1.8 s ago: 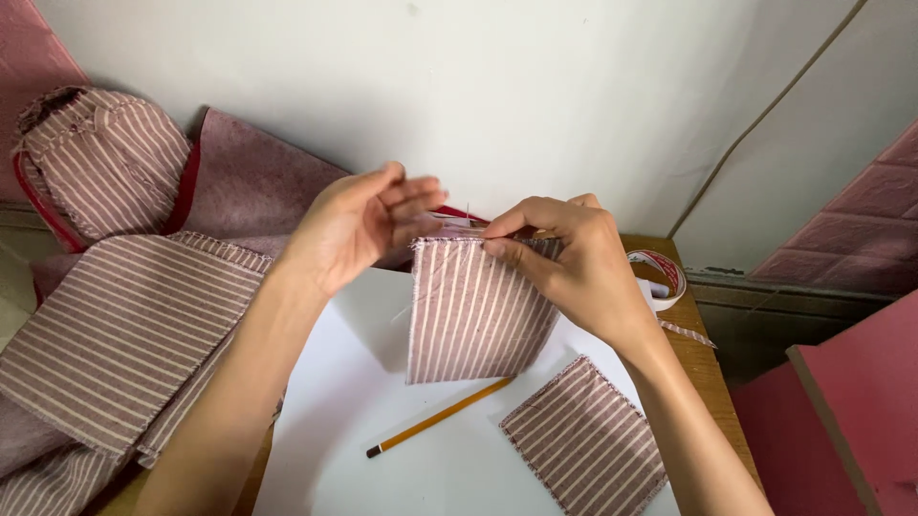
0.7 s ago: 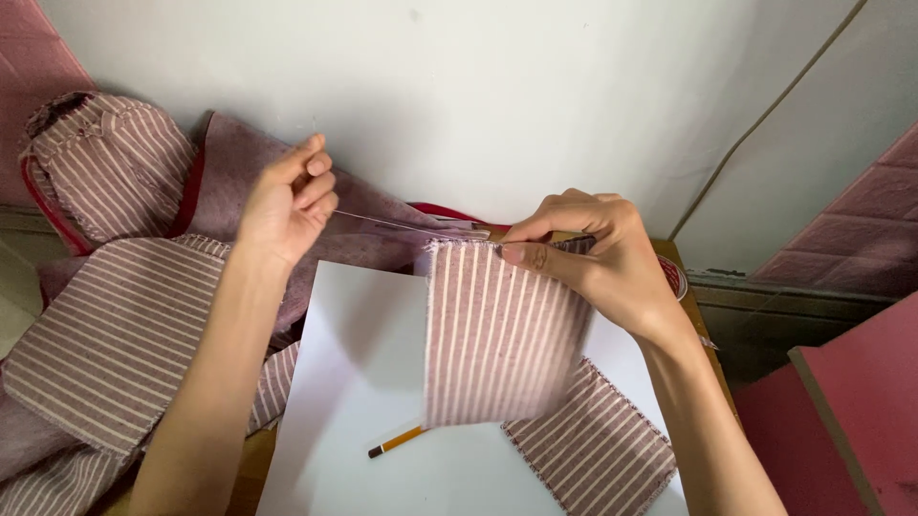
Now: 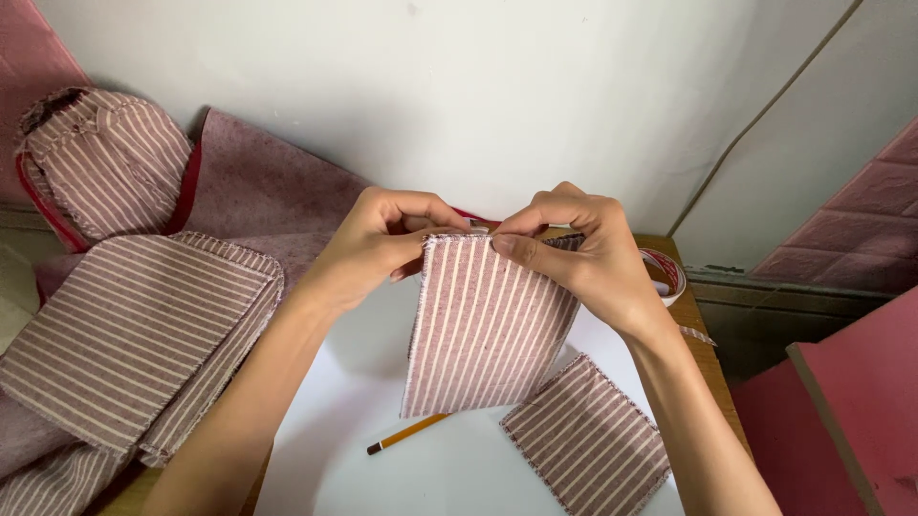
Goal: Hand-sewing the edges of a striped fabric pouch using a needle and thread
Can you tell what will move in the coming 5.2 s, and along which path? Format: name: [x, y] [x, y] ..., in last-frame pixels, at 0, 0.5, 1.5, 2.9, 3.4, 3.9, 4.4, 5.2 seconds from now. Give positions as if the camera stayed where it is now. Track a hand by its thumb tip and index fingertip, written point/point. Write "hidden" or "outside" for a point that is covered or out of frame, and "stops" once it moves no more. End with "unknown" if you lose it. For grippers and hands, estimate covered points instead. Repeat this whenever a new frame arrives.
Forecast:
striped fabric pouch: [480, 322] [491, 333] [489, 345] [518, 279] [508, 273] [499, 284] [500, 269] [497, 275]
sewing needle with white thread: [469, 231] [471, 231] [476, 241] [482, 245] [478, 230] [488, 220] [490, 217] [482, 212]
left hand: [458, 239]/[465, 239] [457, 243]/[464, 243] [472, 242]/[479, 248] [474, 249]/[469, 253] [464, 234]/[475, 227] [469, 231]/[483, 227] [466, 227]/[484, 222] [465, 223]/[457, 225]
right hand: [500, 246]/[490, 237] [498, 247]/[488, 236] [496, 249]/[485, 254] [526, 203]/[527, 205] [532, 193]/[532, 204] [508, 212]/[505, 217] [505, 217]/[506, 218] [489, 223]/[488, 229]

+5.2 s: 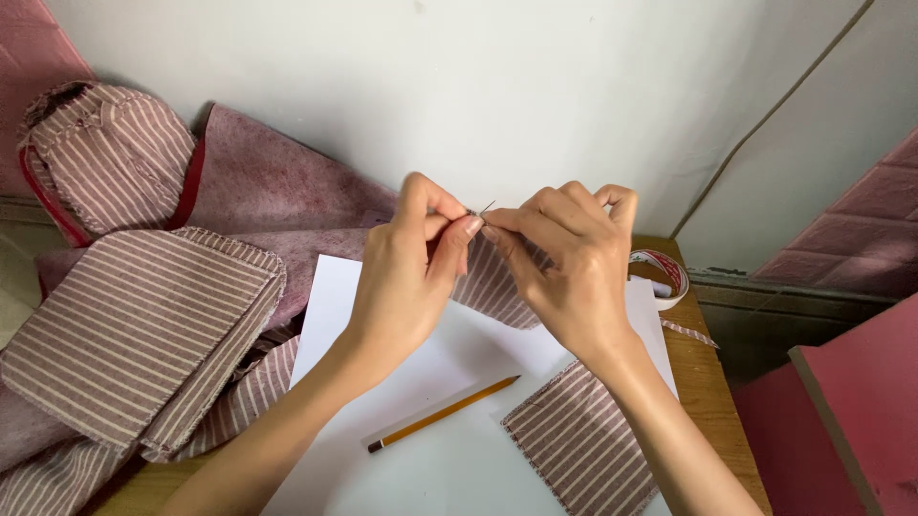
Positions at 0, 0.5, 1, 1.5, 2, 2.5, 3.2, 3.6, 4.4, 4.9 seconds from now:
striped fabric pouch: [499, 272] [502, 259] [511, 251] [521, 248] [503, 259] [478, 284] [468, 301] [462, 320] [469, 322] [469, 323]
sewing needle with white thread: [485, 209] [507, 192] [504, 199] [511, 198] [495, 204] [475, 213] [472, 224] [349, 160] [475, 230] [477, 233]
left hand: [468, 220]/[460, 222] [479, 241]/[485, 233] [471, 242]/[473, 245] [454, 286]/[437, 294] [472, 225]/[463, 248] [455, 204]/[440, 232] [467, 217]/[468, 232] [340, 140]/[327, 156] [462, 238]/[479, 240] [451, 241]/[477, 247]
right hand: [492, 221]/[491, 227] [518, 201]/[518, 203] [534, 192]/[530, 197] [551, 175]/[537, 191] [525, 193]/[510, 204] [485, 222]/[480, 233] [479, 242]/[486, 244] [492, 248]/[489, 241] stops

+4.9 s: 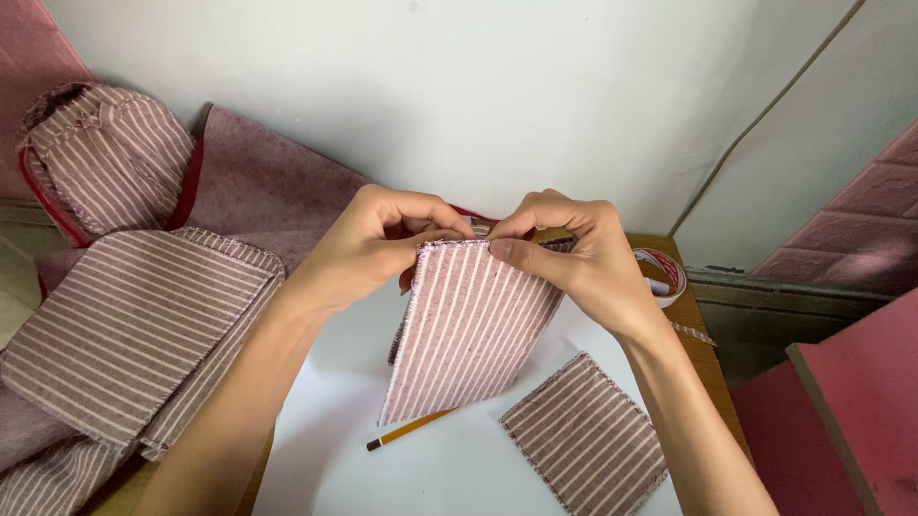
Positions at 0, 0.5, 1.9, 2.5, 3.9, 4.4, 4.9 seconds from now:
striped fabric pouch: [469, 324] [470, 340] [529, 238] [492, 281] [492, 265] [477, 287] [471, 312]
sewing needle with white thread: [476, 234] [474, 241] [445, 214] [484, 217] [485, 209] [465, 221] [452, 222]
left hand: [451, 242]/[476, 248] [457, 245]/[461, 256] [438, 219]/[437, 226] [468, 229]/[471, 231] [459, 225]/[435, 265] [447, 197]/[441, 217] [451, 208]/[455, 220]
right hand: [493, 246]/[487, 246] [489, 250]/[482, 252] [565, 182]/[559, 183] [513, 204]/[510, 216] [505, 203]/[501, 210] [488, 216]/[479, 237] [475, 246]/[473, 245]

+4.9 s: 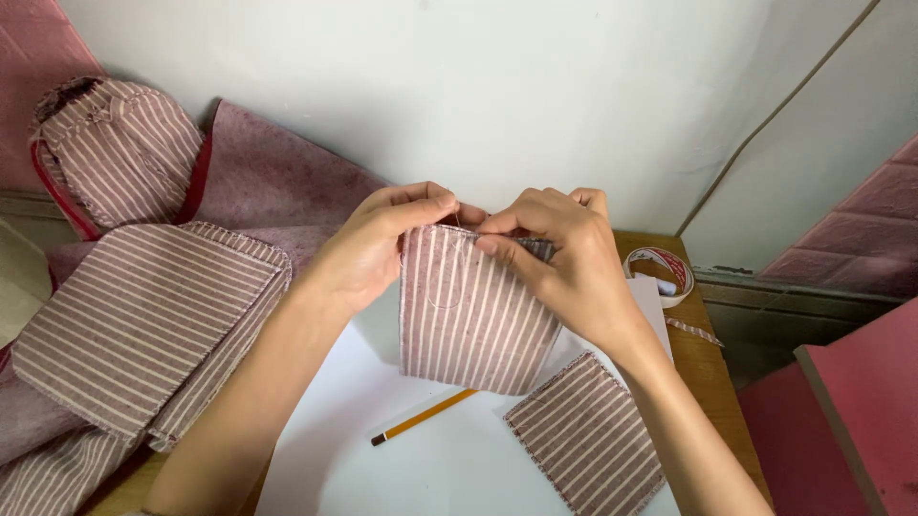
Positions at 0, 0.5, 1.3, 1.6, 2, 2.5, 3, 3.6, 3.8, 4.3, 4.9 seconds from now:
striped fabric pouch: [476, 308] [483, 332] [471, 303] [473, 323] [475, 327] [474, 337] [475, 330] [477, 328] [473, 333] [485, 293] [505, 316]
sewing needle with white thread: [458, 218] [355, 158] [465, 229] [475, 234] [479, 231] [480, 237] [482, 231] [485, 228] [484, 230] [486, 229] [507, 222]
left hand: [457, 204]/[461, 216] [354, 140]/[342, 160] [457, 219]/[462, 238] [464, 231]/[474, 245] [458, 238]/[475, 246] [467, 241]/[471, 248] [471, 239]/[471, 244] [477, 232]/[476, 239] [477, 233]/[475, 239] [440, 243]/[475, 232] [468, 234]/[498, 233]
right hand: [481, 242]/[479, 241] [496, 246]/[489, 251] [494, 244]/[485, 237] [492, 242]/[485, 240] [494, 238]/[489, 244] [494, 243]/[487, 250] [497, 238]/[491, 249] [498, 236]/[492, 242] [493, 237]/[486, 247] [504, 223]/[495, 232] [526, 218]/[519, 232]

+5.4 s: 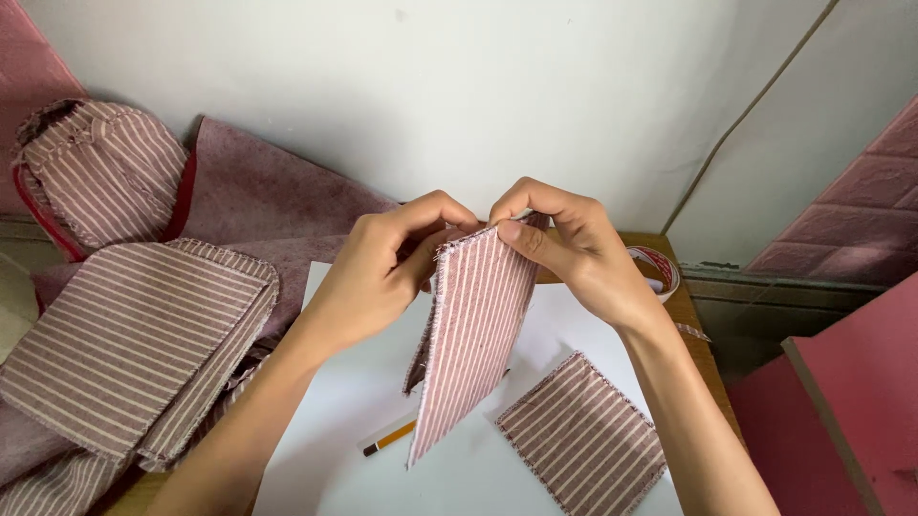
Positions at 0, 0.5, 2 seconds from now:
striped fabric pouch: [473, 327] [493, 359] [489, 372]
sewing needle with white thread: [482, 225] hidden [488, 269]
left hand: [452, 232]/[473, 243] [483, 260]/[502, 256] [472, 265]/[471, 267]
right hand: [499, 223]/[503, 240] [510, 245]/[523, 253] [502, 257]/[508, 275]

